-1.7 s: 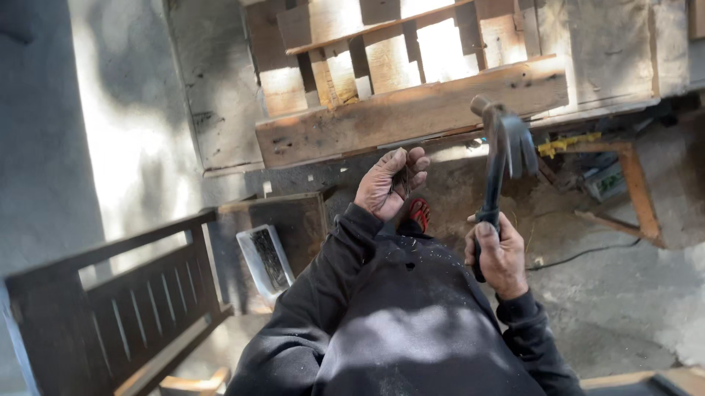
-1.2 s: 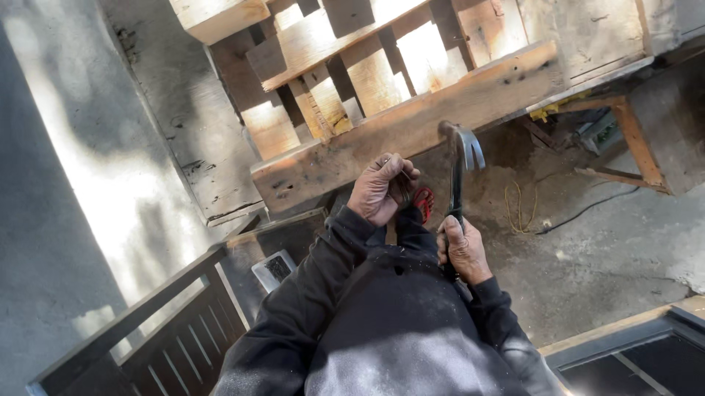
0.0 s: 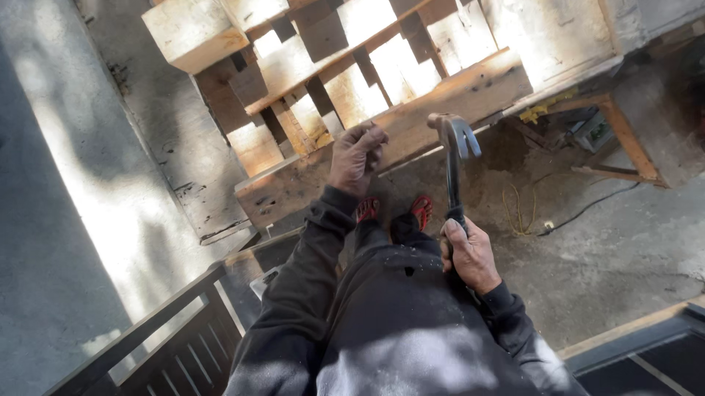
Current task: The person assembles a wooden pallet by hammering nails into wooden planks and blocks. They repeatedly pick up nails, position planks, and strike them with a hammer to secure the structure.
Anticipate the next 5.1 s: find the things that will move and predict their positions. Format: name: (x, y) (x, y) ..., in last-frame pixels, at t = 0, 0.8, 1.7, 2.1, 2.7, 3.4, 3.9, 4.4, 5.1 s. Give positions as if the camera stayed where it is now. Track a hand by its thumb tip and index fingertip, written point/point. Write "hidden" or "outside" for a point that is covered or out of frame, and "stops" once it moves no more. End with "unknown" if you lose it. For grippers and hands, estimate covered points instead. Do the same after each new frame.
claw hammer: (453, 185) (487, 172) (700, 293) outside (469, 159) (436, 165) (575, 224) (646, 267) (443, 195)
left hand: (378, 128)/(379, 128) (379, 105)/(382, 98) (328, 85)/(332, 87) (329, 85)/(334, 90) (310, 106)/(314, 112) (370, 148)/(369, 141) (347, 131)/(347, 116) (304, 108)/(297, 103) (311, 111)/(314, 102)
right hand: (449, 218)/(445, 231) (453, 216)/(448, 224) (574, 233)/(543, 225) (647, 260)/(593, 234) (465, 194)/(461, 200) (437, 207)/(438, 218) (467, 263)/(452, 244) (556, 289)/(493, 242) (442, 229)/(444, 235)

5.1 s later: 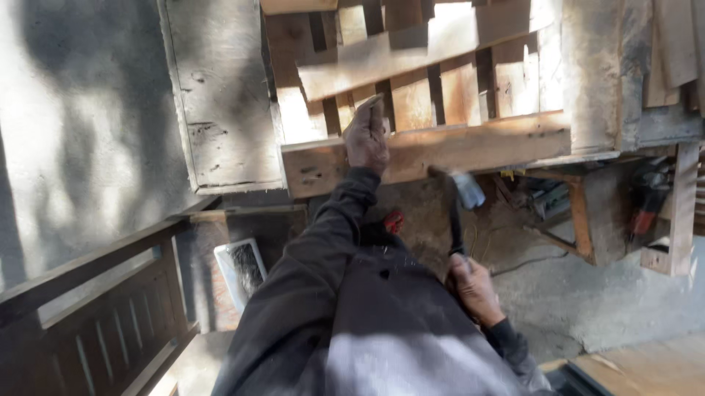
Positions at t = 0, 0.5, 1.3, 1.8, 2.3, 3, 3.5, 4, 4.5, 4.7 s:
claw hammer: (455, 223) (456, 223) (436, 213) (427, 131) (446, 139) stops
wooden plank with a split end: (424, 46) (424, 46) (424, 46) (422, 49) (436, 54) outside outside outside outside outside
left hand: (377, 105)/(379, 97) (375, 107)/(377, 112) (356, 112)/(357, 125) (311, 99)/(308, 116) (309, 83)/(295, 89) (373, 65)/(376, 68) outside (380, 23)/outside (498, 23)/outside (497, 21)/outside
right hand: (461, 255)/(457, 261) (462, 245)/(452, 255) (455, 235)/(454, 238) (491, 108)/(485, 98) (556, 21)/(550, 16) outside (500, 46)/(496, 42) outside stops

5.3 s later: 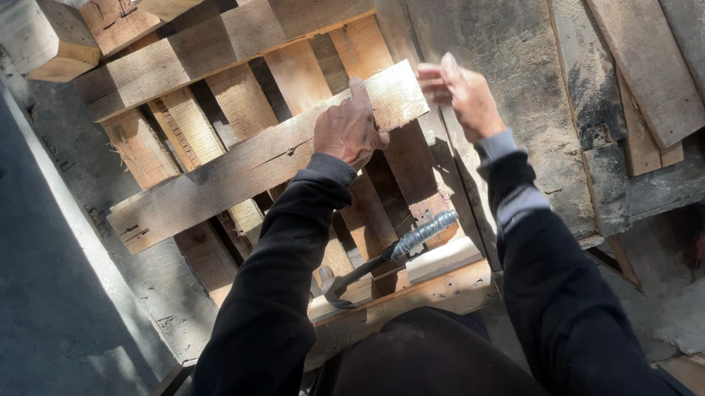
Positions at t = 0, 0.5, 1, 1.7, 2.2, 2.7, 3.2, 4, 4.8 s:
claw hammer: (383, 257) (383, 257) (383, 257) (383, 257) (380, 261) (399, 243) (489, 199) (532, 189) outside
wooden plank with a split end: (273, 155) (271, 168) (273, 169) (274, 165) (264, 167) stops
bunch of nails: hidden hidden hidden hidden (367, 222) (367, 250) (391, 178) hidden hidden
left hand: (386, 134)/(355, 92) (396, 156)/(365, 103) (388, 157)/(361, 107) (404, 148)/(370, 105) (354, 198)/(367, 181) (351, 231)/(356, 225) (390, 143)/(396, 153) (433, 121)/(430, 114) (347, 75)/(337, 53)
right hand: (437, 57)/(412, 75) (406, 75)/(395, 78) (433, 134)/(427, 121) (434, 125)/(433, 106) (407, 254)/(406, 237) (427, 241)/(424, 230) (513, 247)/(515, 229) (497, 240)/(500, 232) (650, 249)/(623, 233)

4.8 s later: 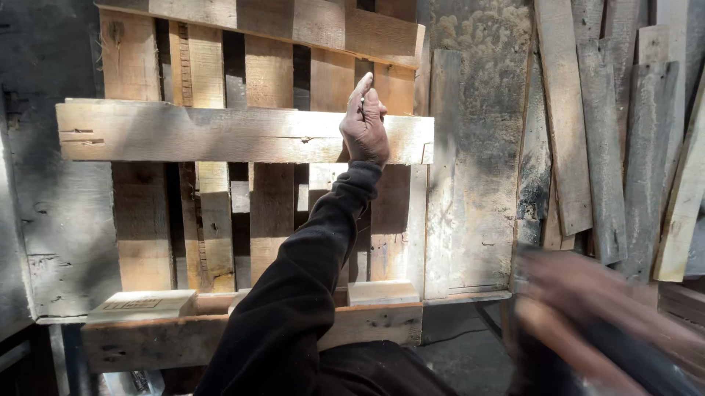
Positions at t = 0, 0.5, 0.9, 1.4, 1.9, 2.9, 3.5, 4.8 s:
claw hammer: (633, 352) (626, 324) (549, 218) (447, 206) (443, 206) (438, 192) (449, 172) (235, 193)
single steel nail: hidden hidden hidden hidden (374, 116) (380, 130) hidden hidden
left hand: (372, 88)/(369, 68) (366, 93)/(369, 83) (339, 80)/(344, 80) (334, 132)/(336, 134) (381, 124)/(381, 116) (313, 75)/(318, 70) (317, 83)/(316, 87) (91, 86)/(91, 80)
right hand: (556, 287)/(541, 274) (551, 281)/(541, 270) (483, 252)/(473, 246) (427, 249)/(422, 252) (423, 247)/(421, 252) (431, 231)/(431, 235) (461, 231)/(446, 236) (250, 225)/(261, 234)

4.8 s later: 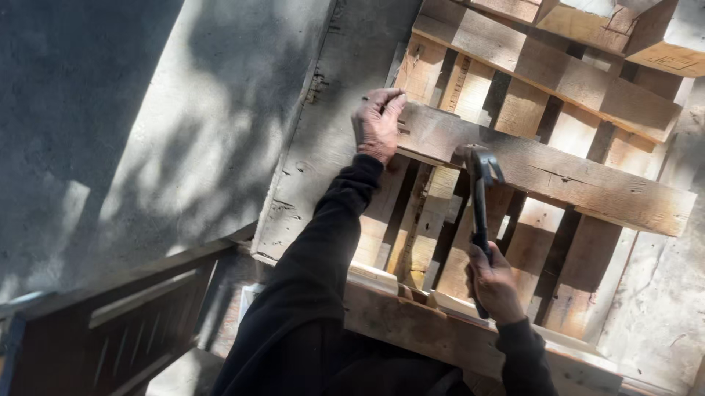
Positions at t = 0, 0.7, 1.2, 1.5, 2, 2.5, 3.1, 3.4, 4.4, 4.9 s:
claw hammer: (479, 215) (507, 220) (499, 227) (475, 232) (483, 229) (481, 233) (479, 228) (479, 229) (563, 207) outside
wooden plank with a split end: (534, 171) (552, 176) (534, 165) stops
single steel nail: hidden hidden (448, 132) (444, 149) stops
left hand: (406, 97)/(405, 92) (432, 97)/(437, 98) (444, 139)/(445, 135) (446, 151)/(451, 143) (449, 133)/(453, 127) (410, 109)/(408, 95) (404, 161)/(404, 101) (404, 163)/(403, 109) (382, 86)/(387, 107) (370, 97)/(360, 105)
right hand: (473, 247)/(471, 258) (491, 262)/(484, 271) (475, 269)/(469, 277) (462, 265)/(459, 275) (467, 266)/(463, 277) (471, 267)/(464, 281) (467, 260)/(462, 275) (465, 262)/(460, 279) (532, 256)/(518, 259) (685, 284)/(687, 266)

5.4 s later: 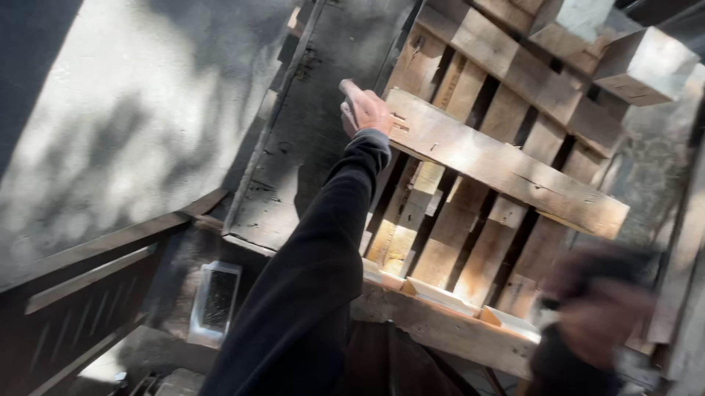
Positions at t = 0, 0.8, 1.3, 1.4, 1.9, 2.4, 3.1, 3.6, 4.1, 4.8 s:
claw hammer: (617, 270) (459, 205) (474, 207) (459, 193) (449, 200) (444, 180) (591, 253) (588, 256) (589, 268) (442, 176)
bunch of nails: hidden (349, 119) (363, 134) (373, 133) (364, 127) hidden hidden hidden hidden hidden
single steel nail: hidden hidden hidden hidden (378, 107) (401, 105) (406, 110) (406, 110) (406, 110) hidden
left hand: (368, 79)/(356, 78) (338, 88)/(347, 74) (357, 106)/(365, 103) (361, 106)/(372, 107) (366, 95)/(370, 110) (404, 108)/(404, 99) (365, 70)/(352, 60) (358, 71)/(350, 70) (353, 71)/(349, 69) (358, 92)/(361, 95)
right hand: (582, 275)/(571, 261) (454, 236)/(445, 240) (461, 231)/(461, 225) (454, 225)/(452, 231) (446, 234)/(443, 244) (435, 215)/(434, 226) (499, 243)/(483, 217) (520, 247)/(503, 220) (528, 228)/(516, 215) (428, 215)/(426, 226)

